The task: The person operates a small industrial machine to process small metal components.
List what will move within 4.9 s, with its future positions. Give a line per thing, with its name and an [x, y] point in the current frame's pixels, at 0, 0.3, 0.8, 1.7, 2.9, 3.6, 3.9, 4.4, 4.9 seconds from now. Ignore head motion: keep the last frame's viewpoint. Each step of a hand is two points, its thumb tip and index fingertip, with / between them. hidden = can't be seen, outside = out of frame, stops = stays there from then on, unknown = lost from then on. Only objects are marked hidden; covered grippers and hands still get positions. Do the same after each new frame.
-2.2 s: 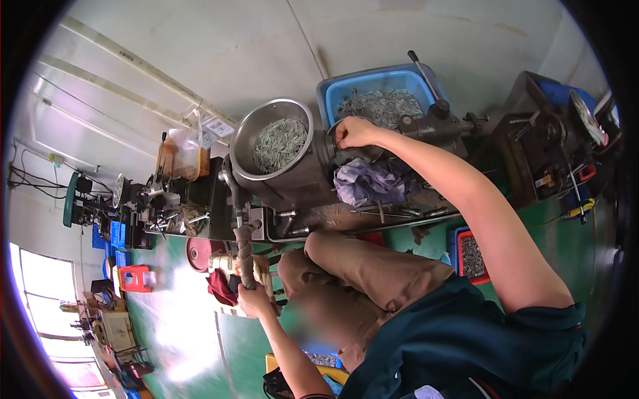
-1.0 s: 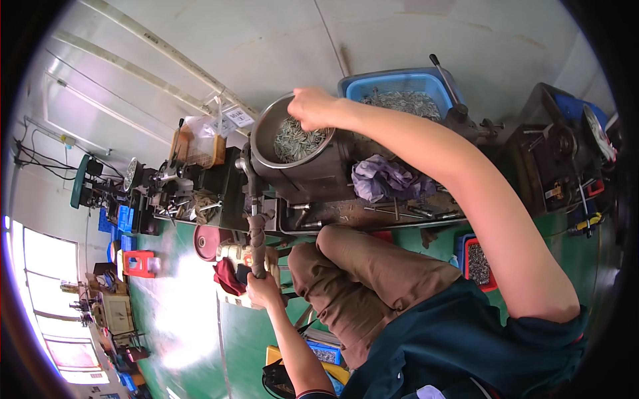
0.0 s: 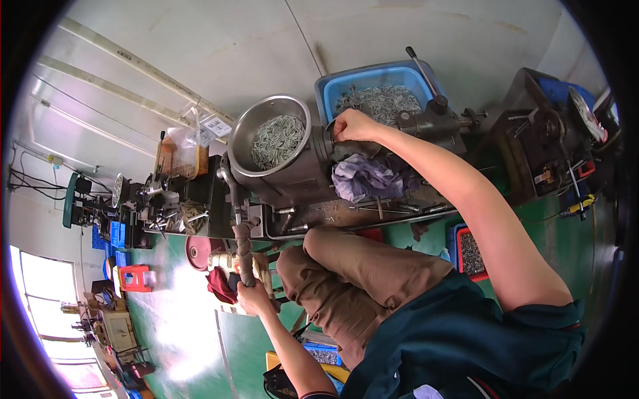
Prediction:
cloth-wrapped clamping lever: [244, 247] [244, 246] [225, 247] [226, 248] [226, 247] [244, 247] stops
steel feed lever with black grip: [421, 71] [421, 71] [421, 71] [474, 113] [425, 71] stops
left hand: [255, 279]/[248, 285] [255, 279]/[248, 284] [227, 276]/[221, 275] [229, 276]/[221, 277] [227, 278]/[220, 276] [256, 280]/[249, 284] stops
right hand: [341, 140]/[338, 136] [342, 142]/[340, 139] [350, 117]/[351, 113] [483, 119]/[502, 128] [353, 126]/[351, 123] [352, 127]/[351, 121] [301, 104]/[301, 102] [289, 141]/[284, 136] [340, 124]/[336, 120]

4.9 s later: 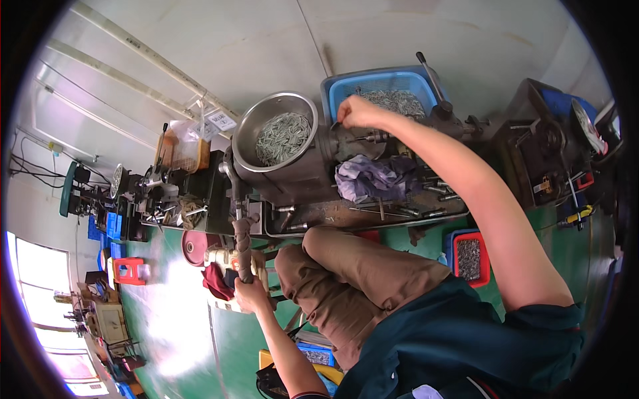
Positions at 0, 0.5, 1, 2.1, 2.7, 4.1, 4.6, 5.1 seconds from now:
cloth-wrapped clamping lever: [243, 244] [242, 245] [241, 244] [246, 248] [224, 246] stops
steel feed lever with black grip: [430, 77] [430, 77] [430, 77] [430, 77] [430, 77] [478, 120] [471, 102] [428, 76]
small metal pin: [335, 124] [336, 137] [339, 139] stops
right hand: [345, 124]/[341, 121] [345, 142]/[340, 137] [346, 144]/[344, 140] [347, 145]/[346, 141] [346, 141]/[345, 138] [487, 127]/[503, 137] [478, 102]/[488, 98] [349, 141]/[346, 137]

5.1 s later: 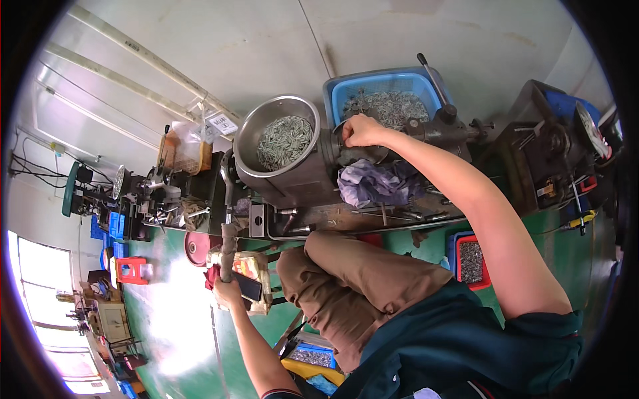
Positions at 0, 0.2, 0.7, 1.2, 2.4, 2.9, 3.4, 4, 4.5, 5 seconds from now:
cloth-wrapped clamping lever: [229, 247] [238, 249] [244, 247] [243, 248] [244, 246] [243, 247] [243, 248] [242, 248] [232, 248] [225, 245]
small metal pin: hidden hidden hidden hidden hidden [326, 100] [341, 142] stops
left hand: [231, 278]/[224, 278] [246, 280]/[238, 284] [253, 280]/[245, 285] [252, 281]/[244, 285] [253, 280]/[245, 285] [254, 281]/[245, 286] [253, 280]/[245, 286] [252, 280]/[245, 286] [237, 278]/[230, 283] [226, 273]/[219, 275]
right hand: [351, 144]/[348, 140] [349, 147]/[346, 143] [360, 125]/[366, 114] [360, 178]/[363, 173] [290, 147]/[287, 140] [328, 104]/[328, 102] [350, 144]/[345, 139] [348, 145]/[347, 141] [346, 147]/[344, 143] [388, 91]/[394, 86]

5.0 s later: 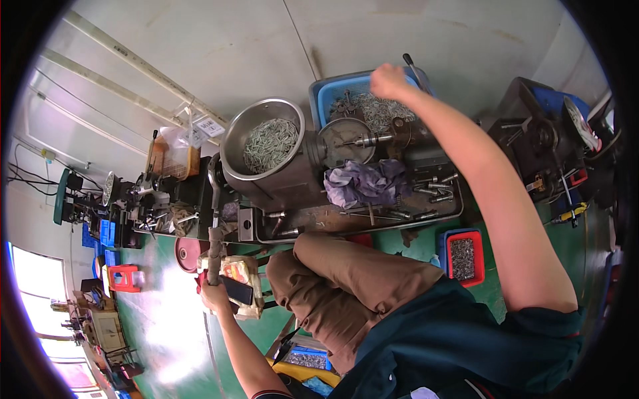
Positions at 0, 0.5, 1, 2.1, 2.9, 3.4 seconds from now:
cloth-wrapped clamping lever: [215, 250] [215, 253] [216, 252] [214, 253] [233, 253] [234, 251]
steel feed lever with black grip: [415, 75] [464, 114] [466, 121] [421, 79] stops
drill chuck on sliding shaft: [366, 141] [355, 143] [353, 142] hidden [363, 143] hidden
left hand: [217, 278]/[211, 281] [218, 280]/[211, 284] [218, 281]/[210, 281] [217, 281]/[209, 282] [244, 286]/[237, 290] [244, 285]/[237, 290]
right hand: [373, 92]/[379, 87] [473, 114]/[485, 117] [475, 127]/[491, 137] [344, 138]/[344, 135] [347, 127]/[349, 122] [272, 150]/[268, 151]

